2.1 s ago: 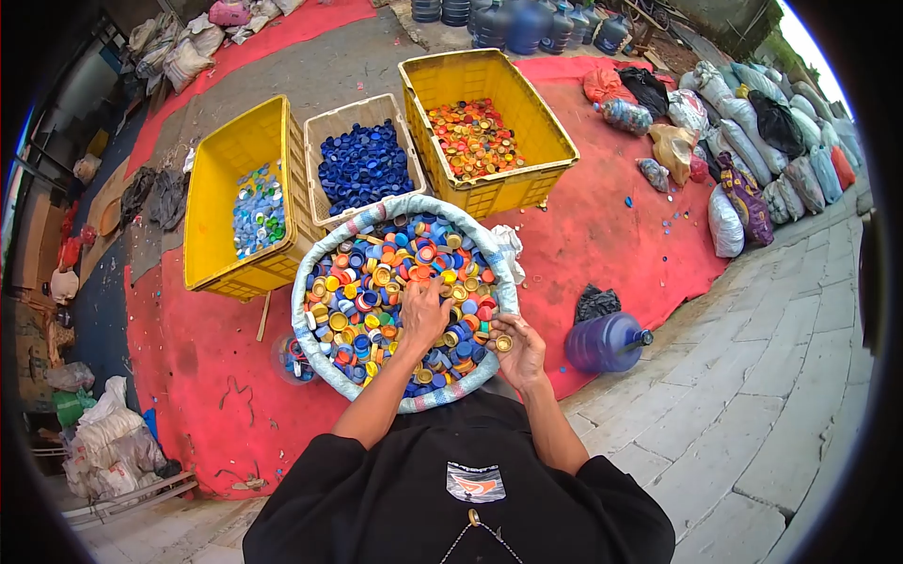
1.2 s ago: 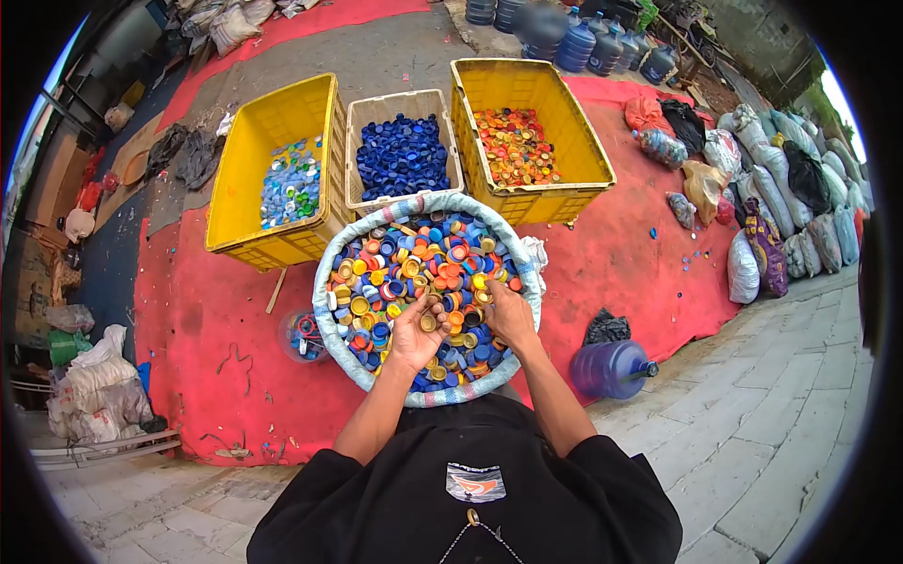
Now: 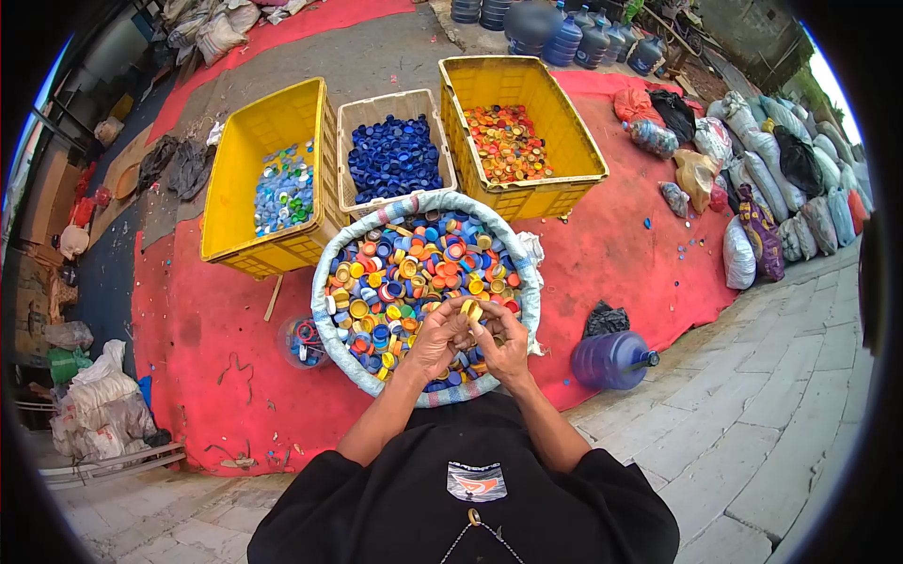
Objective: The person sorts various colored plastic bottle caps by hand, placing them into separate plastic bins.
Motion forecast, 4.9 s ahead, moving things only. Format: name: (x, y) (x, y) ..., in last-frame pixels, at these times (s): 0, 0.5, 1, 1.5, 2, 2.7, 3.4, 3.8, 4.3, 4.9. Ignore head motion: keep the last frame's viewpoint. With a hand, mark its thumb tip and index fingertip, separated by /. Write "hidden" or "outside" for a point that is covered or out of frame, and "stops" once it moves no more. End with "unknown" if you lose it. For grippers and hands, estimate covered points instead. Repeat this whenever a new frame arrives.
gold bottle caps: (488, 321) (503, 323) (534, 308) (549, 208) hidden hidden hidden hidden hidden hidden
gold bottle caps: (467, 313) (470, 317) (484, 283) (510, 184) hidden hidden hidden hidden hidden hidden
gold bottle caps: hidden hidden hidden hidden hidden hidden (510, 255) (548, 326) (549, 334) (540, 329)
left hand: (463, 316)/(472, 300) (464, 305)/(480, 300) (481, 286)/(493, 267) (514, 187)/(517, 178) (483, 140)/(481, 138) (435, 310)/(433, 306) (456, 310)/(450, 304) (504, 294)/(490, 279) (504, 284)/(490, 271) (495, 288)/(488, 268)
right hand: (473, 324)/(481, 304) (508, 308)/(505, 297) (542, 307)/(532, 281) (547, 212)/(544, 194) (544, 160)/(546, 154) (491, 250)/(494, 221) (509, 258)/(518, 240) (559, 315)/(550, 311) (559, 320)/(549, 319) (543, 313)/(538, 311)

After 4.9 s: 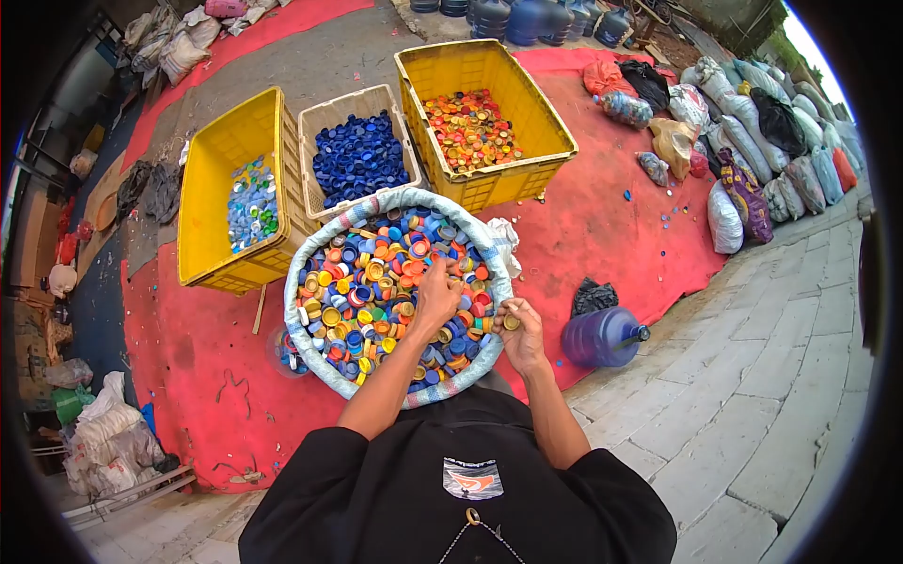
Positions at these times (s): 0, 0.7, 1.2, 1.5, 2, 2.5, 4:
gold bottle caps: (511, 321) hidden hidden hidden hidden (447, 320) (463, 284)
gold bottle caps: hidden (385, 308) (348, 337) hidden hidden hidden (416, 280)
left hand: (462, 282)/(452, 263) (384, 296)/(390, 287) (339, 316)/(346, 313) (331, 335)/(339, 337) (348, 337)/(347, 338) (402, 317)/(392, 294) (418, 288)/(423, 260)
right hand: (511, 304)/(506, 303) (439, 314)/(444, 309) (424, 326)/(430, 316) (397, 334)/(394, 320) (392, 333)/(379, 319) (454, 308)/(446, 291) (469, 305)/(460, 267)

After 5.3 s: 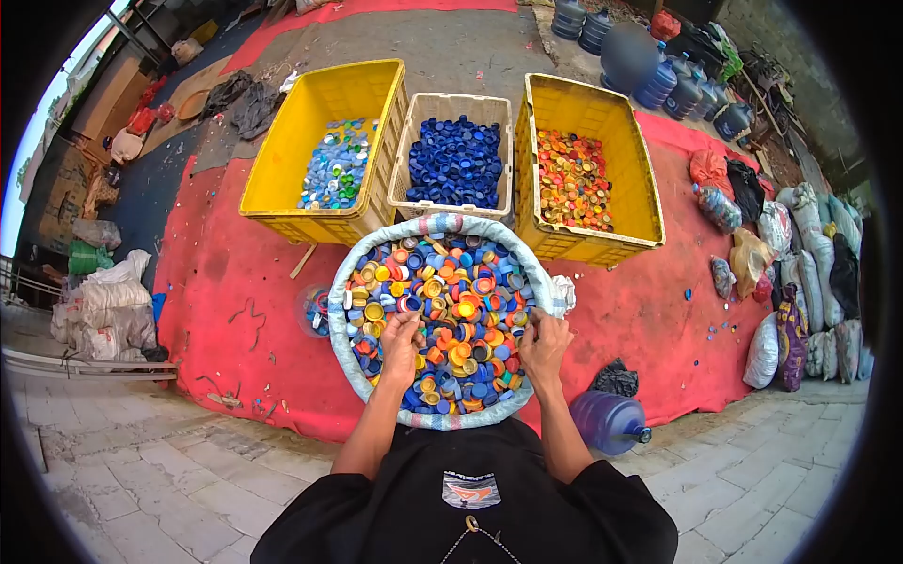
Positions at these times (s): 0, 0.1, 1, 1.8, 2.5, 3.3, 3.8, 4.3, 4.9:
left hand: (416, 316)/(416, 315) (409, 323)/(410, 323) (404, 338)/(405, 335) (481, 287)/(486, 262) (446, 278)/(452, 269) (399, 332)/(398, 331) (427, 328)/(419, 321) (436, 322)/(427, 316) (446, 316)/(436, 315)
right hand: (530, 326)/(535, 311) (516, 329)/(519, 312) (471, 305)/(478, 288) (511, 374)/(513, 352) (490, 346)/(499, 338) (453, 318)/(455, 299) (461, 335)/(476, 317) (478, 354)/(490, 336) (473, 357)/(485, 339)

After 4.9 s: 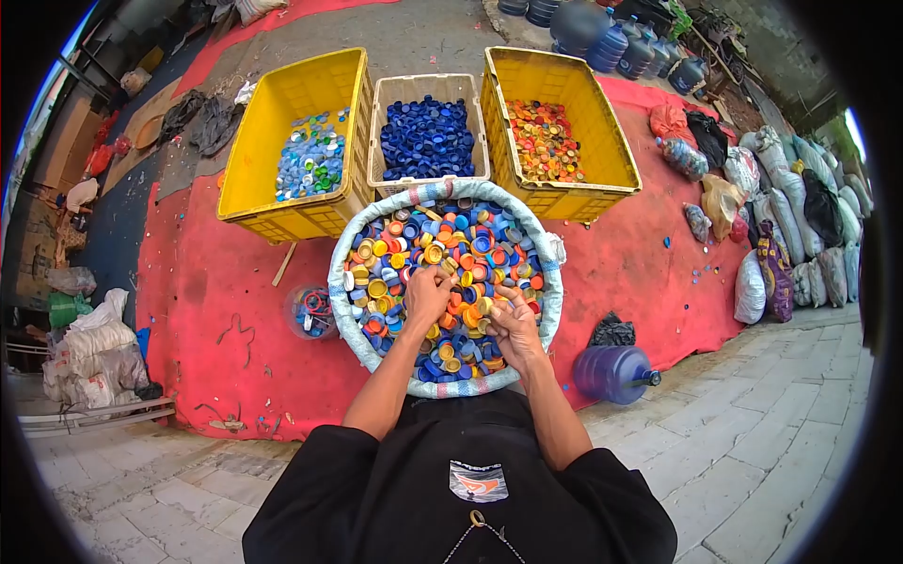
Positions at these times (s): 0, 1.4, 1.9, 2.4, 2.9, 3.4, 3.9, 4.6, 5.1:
orange bottle caps: hidden (523, 308) (573, 280) hidden hidden hidden hidden hidden hidden
orange bottle caps: hidden (467, 311) (532, 257) hidden hidden hidden hidden hidden hidden
blue bottle caps: hidden hidden hidden hidden hidden hidden hidden (471, 281) (514, 324)
left hand: (453, 277)/(443, 278) (468, 297)/(478, 286) (533, 262)/(531, 239) (556, 126)/(545, 134) (411, 246)/(418, 233) (391, 322)/(391, 319) (359, 328)/(361, 325) (416, 302)/(403, 284) (434, 287)/(424, 254)
right hand: (493, 308)/(499, 290) (533, 298)/(529, 281) (584, 288)/(574, 262) (596, 165)/(597, 162) (551, 258)/(557, 242) (447, 284)/(446, 266) (416, 274)/(413, 252) (472, 282)/(475, 265) (527, 312)/(518, 311)

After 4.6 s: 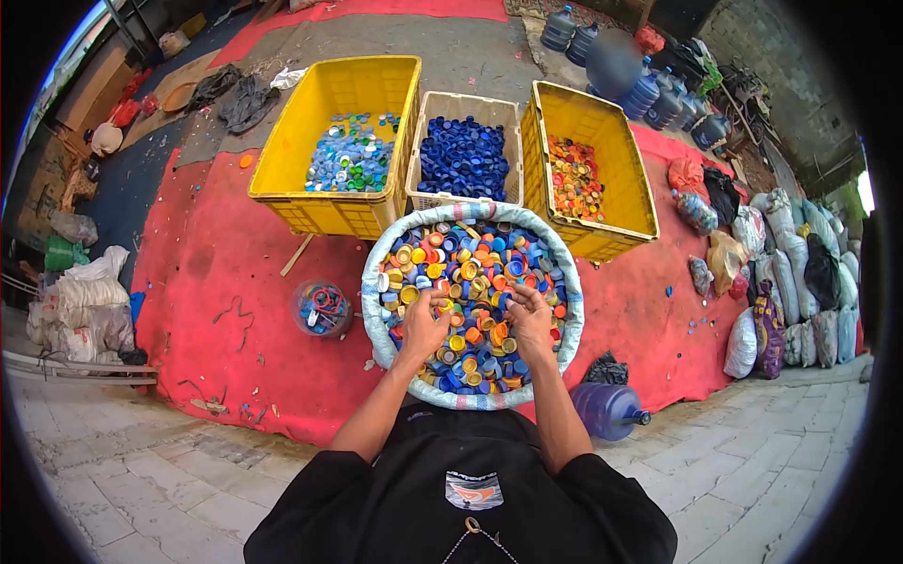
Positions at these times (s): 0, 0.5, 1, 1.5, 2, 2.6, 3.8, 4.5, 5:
blue bottle caps: (508, 300) (543, 345) hidden hidden hidden (544, 342) hidden hidden hidden
left hand: (451, 313)/(440, 294) (466, 302)/(464, 269) (472, 294)/(460, 271) (409, 316)/(418, 320) (472, 346)/(470, 338) (490, 357)/(488, 344) (463, 140)/(462, 140) (414, 311)/(415, 310) (442, 331)/(440, 330)
right hand: (509, 301)/(512, 287) (557, 336)/(547, 334) (524, 336)/(528, 341) (494, 361)/(478, 343) (513, 329)/(511, 310) (552, 347)/(543, 324) (517, 164)/(515, 159) (506, 311)/(506, 299) (507, 312)/(510, 298)

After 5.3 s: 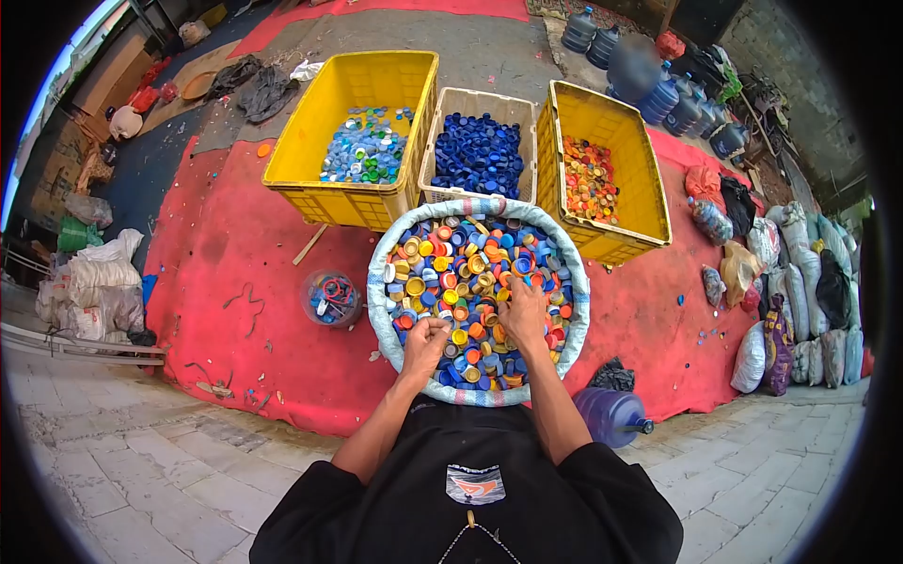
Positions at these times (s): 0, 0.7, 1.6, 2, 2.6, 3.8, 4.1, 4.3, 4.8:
yellow bottle caps: hidden (523, 307) (490, 315) (491, 316) (492, 318) (562, 318) (619, 283) (638, 229) hidden
yellow bottle caps: hidden hidden (415, 327) (396, 341) hidden (523, 273) (592, 247) (620, 197) hidden
left hand: (448, 327)/(447, 327) (462, 344)/(455, 319) (410, 314)/(420, 313) (396, 321)/(403, 323) (443, 275)/(429, 256) (519, 276)/(532, 257) (589, 257)/(597, 242) (619, 200)/(620, 193) (528, 204)/(530, 199)
right hand: (506, 302)/(511, 281) (536, 312)/(526, 288) (470, 312)/(478, 298) (451, 304)/(452, 287) (502, 313)/(494, 294) (566, 328)/(559, 298) (618, 291)/(619, 271) (636, 235)/(638, 221) (620, 254)/(621, 248)

